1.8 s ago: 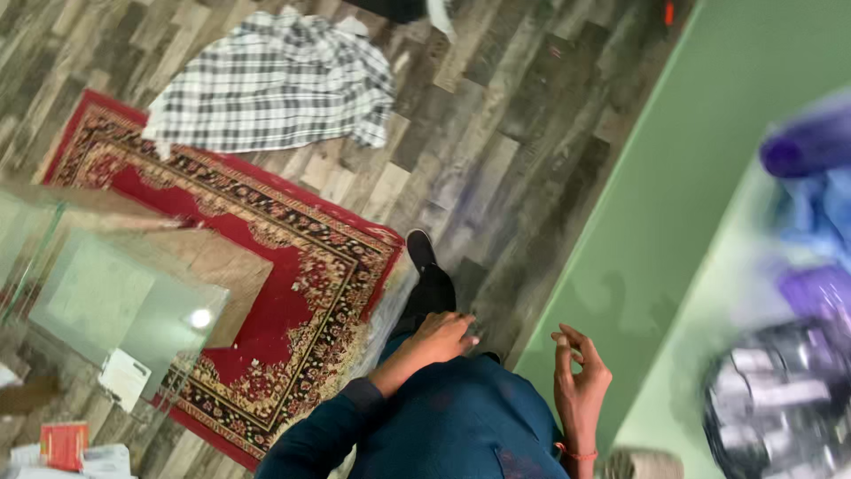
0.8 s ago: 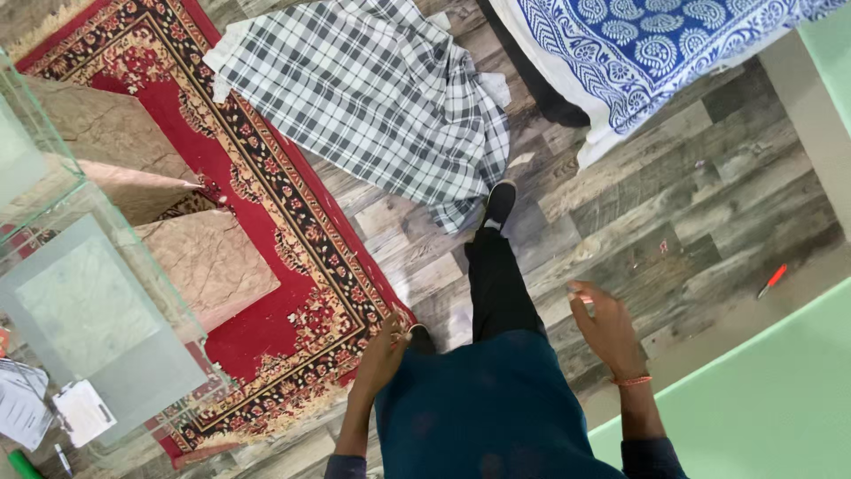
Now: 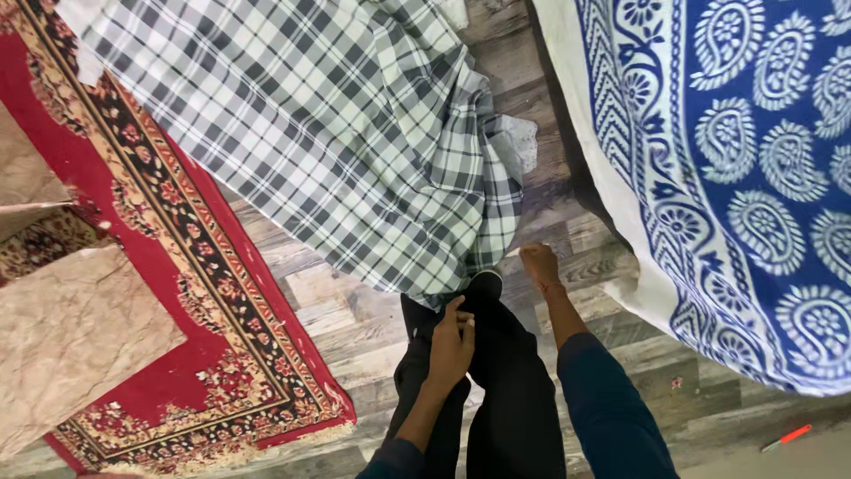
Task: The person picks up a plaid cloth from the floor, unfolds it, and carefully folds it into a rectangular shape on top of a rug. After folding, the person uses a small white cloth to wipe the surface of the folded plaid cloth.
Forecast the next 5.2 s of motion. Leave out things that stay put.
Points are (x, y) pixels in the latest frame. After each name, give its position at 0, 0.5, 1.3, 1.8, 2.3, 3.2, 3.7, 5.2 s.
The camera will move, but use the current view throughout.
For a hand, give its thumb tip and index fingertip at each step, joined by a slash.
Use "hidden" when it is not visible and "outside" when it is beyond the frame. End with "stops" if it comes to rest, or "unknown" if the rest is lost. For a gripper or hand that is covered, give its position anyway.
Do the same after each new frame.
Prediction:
grey and white plaid cloth with lace trim: (332, 126) (366, 157) (198, 434) outside outside outside outside outside
left hand: (472, 318)/(465, 296) (470, 310)/(466, 295) outside unknown
right hand: (521, 250)/(519, 252) (470, 238)/(476, 238) outside unknown

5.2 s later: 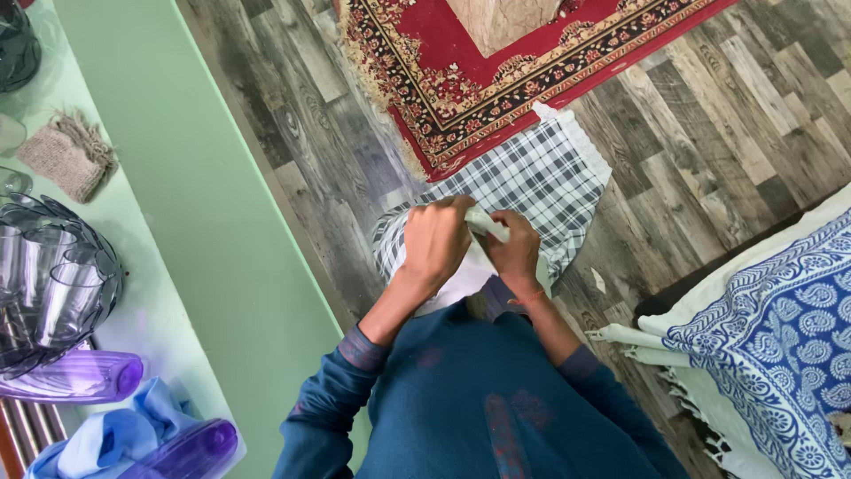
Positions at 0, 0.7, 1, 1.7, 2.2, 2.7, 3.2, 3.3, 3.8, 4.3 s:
grey and white plaid cloth with lace trim: (512, 193) (399, 209) (433, 219) (458, 256) (448, 244) (435, 250) (450, 251) (438, 249) (457, 254) (443, 254)
left hand: (460, 221)/(469, 206) (187, 200)/(179, 197) (242, 175)/(220, 179) (250, 211)/(251, 199) (232, 208)/(241, 193) (256, 175)/(272, 159) (345, 156)/(357, 142) (377, 167)/(384, 151) (463, 270)/(452, 223) (421, 250)/(397, 214)
right hand: (491, 230)/(493, 220) (605, 169)/(607, 165) (612, 241)/(625, 232) (646, 302)/(644, 301) (632, 286)/(636, 277) (596, 288)/(600, 276) (534, 325)/(547, 283) (516, 324)/(529, 276) (489, 248)/(492, 246) (473, 226)/(479, 233)

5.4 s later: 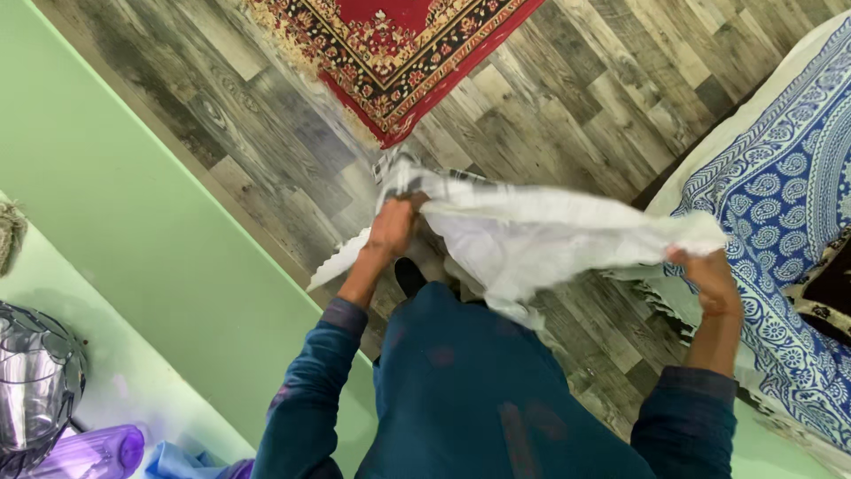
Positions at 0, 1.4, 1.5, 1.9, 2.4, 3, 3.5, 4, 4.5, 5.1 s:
grey and white plaid cloth with lace trim: (525, 237) (565, 292) (588, 311) (603, 363) (659, 413) (671, 422) (627, 385) (550, 373) (554, 387) (577, 403)
left hand: (408, 216)/(418, 193) (510, 304)/(508, 294) (531, 308)/(531, 297) (658, 469)/(673, 468) (509, 355)/(485, 336) (612, 270)/(595, 286) (592, 377)/(575, 375) (614, 411)/(580, 428) (483, 305)/(491, 326) (519, 298)/(521, 322)
right hand: (685, 239)/(679, 236) (699, 326)/(701, 317) (728, 377)/(731, 373) (642, 465)/(689, 457) outside outside outside (622, 434)/(629, 416) outside outside

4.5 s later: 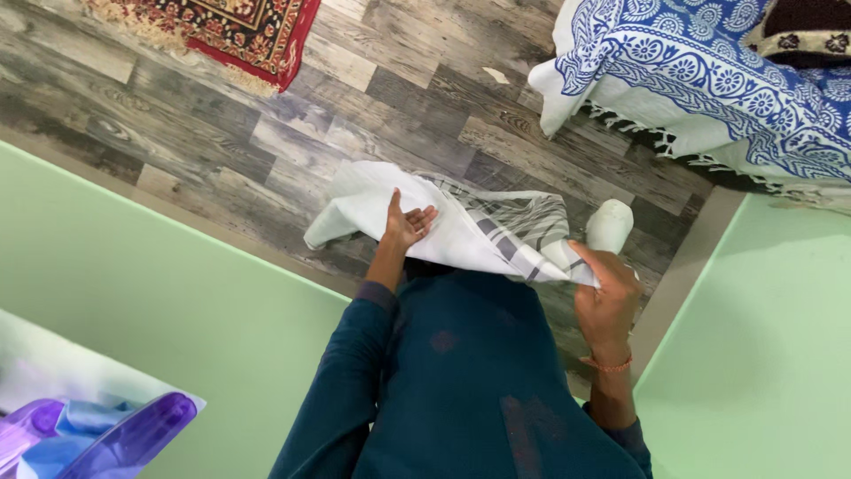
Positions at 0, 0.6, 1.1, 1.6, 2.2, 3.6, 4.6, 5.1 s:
grey and white plaid cloth with lace trim: (465, 226) (487, 230) (504, 266) (528, 207) (440, 165) outside outside outside
left hand: (393, 187)/(421, 208) (430, 165)/(446, 190) (506, 205)/(493, 210) (404, 80)/(406, 89) (318, 167)/(319, 187) outside outside outside
right hand: (592, 273)/(577, 243) (625, 325)/(611, 287) (566, 338)/(544, 311) (728, 281)/(725, 251) (667, 232)/(660, 208) outside outside outside

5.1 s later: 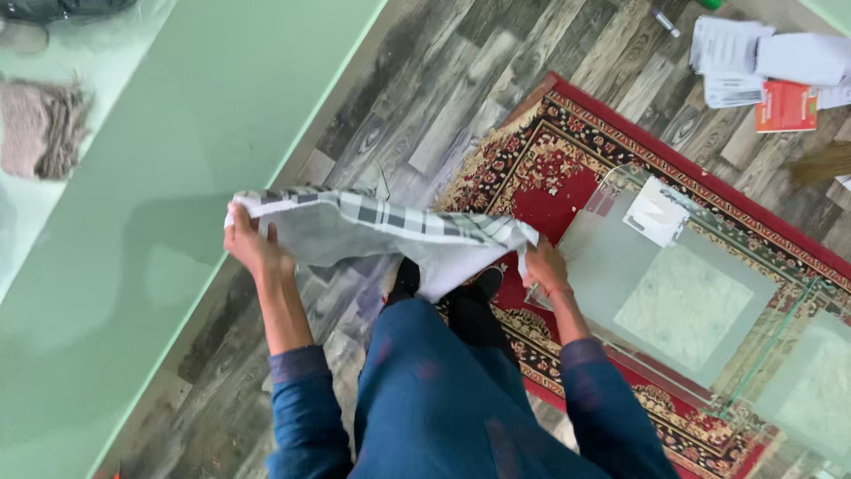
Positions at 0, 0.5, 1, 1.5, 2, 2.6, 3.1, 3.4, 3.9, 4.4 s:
grey and white plaid cloth with lace trim: (392, 237) (480, 193) (700, 176) (646, 265) (605, 263) (636, 272) (627, 266) (673, 295) (762, 341) (676, 289)
left hand: (232, 208)/(244, 204) (328, 249)/(340, 245) (490, 228)/(473, 256) (475, 274)/(457, 282) (455, 270)/(446, 280) (503, 309)/(485, 296) (506, 344)/(489, 333) (536, 310)/(524, 306) (770, 386)/(746, 382) (694, 349)/(685, 347)
right hand: (523, 243)/(529, 246) (625, 96)/(595, 99) outside (725, 476)/(744, 463) (625, 436)/(638, 421) (677, 405)/(683, 400) (678, 373)/(687, 378) (746, 467)/(751, 467) outside outside/(745, 473)

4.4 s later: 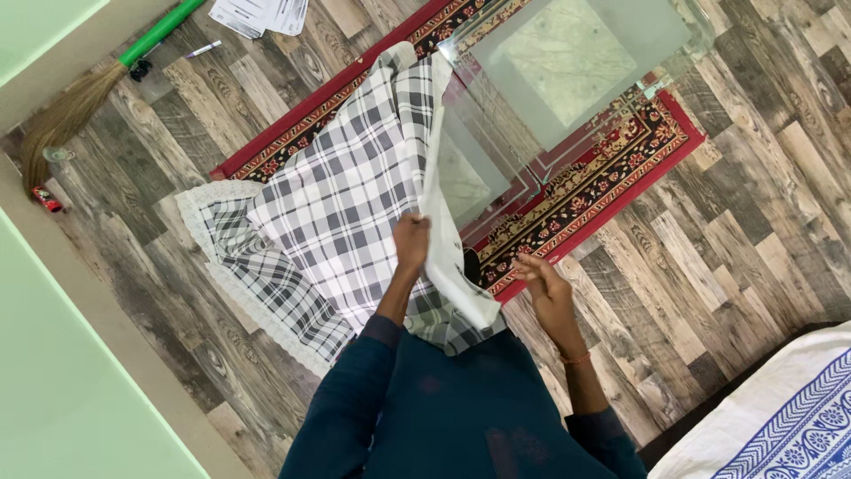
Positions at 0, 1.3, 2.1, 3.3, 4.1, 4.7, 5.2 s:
grey and white plaid cloth with lace trim: (359, 220) (329, 224) (376, 220) (349, 213) (344, 235) (342, 240) (341, 242)
left hand: (427, 219)/(426, 224) (429, 213)/(413, 178) (419, 101)/(424, 98) (421, 142)/(417, 144) (410, 208)/(408, 211) stops
right hand: (532, 276)/(521, 256) (439, 307)/(414, 273) (550, 242)/(550, 238) (541, 246)/(550, 244) (542, 274)/(542, 265) (543, 280)/(540, 273) (529, 283)/(535, 275)

